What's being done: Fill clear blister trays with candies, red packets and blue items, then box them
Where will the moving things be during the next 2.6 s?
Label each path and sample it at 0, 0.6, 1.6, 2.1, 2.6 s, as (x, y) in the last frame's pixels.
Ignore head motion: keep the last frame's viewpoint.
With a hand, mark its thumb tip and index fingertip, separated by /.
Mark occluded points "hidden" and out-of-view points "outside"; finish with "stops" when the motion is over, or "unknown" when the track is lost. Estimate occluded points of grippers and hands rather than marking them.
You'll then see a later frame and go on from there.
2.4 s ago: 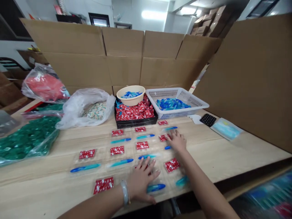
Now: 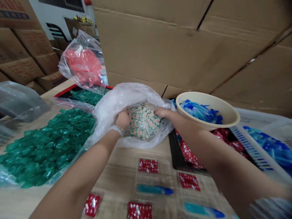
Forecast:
left hand: (129, 111)/(127, 106) (132, 130)/(129, 130) (127, 139)/(126, 136) (127, 138)/(129, 135) (125, 140)/(126, 138)
right hand: (151, 114)/(152, 112) (153, 119)/(150, 118) (135, 141)/(133, 139) (134, 139)/(132, 140) (130, 137)/(126, 133)

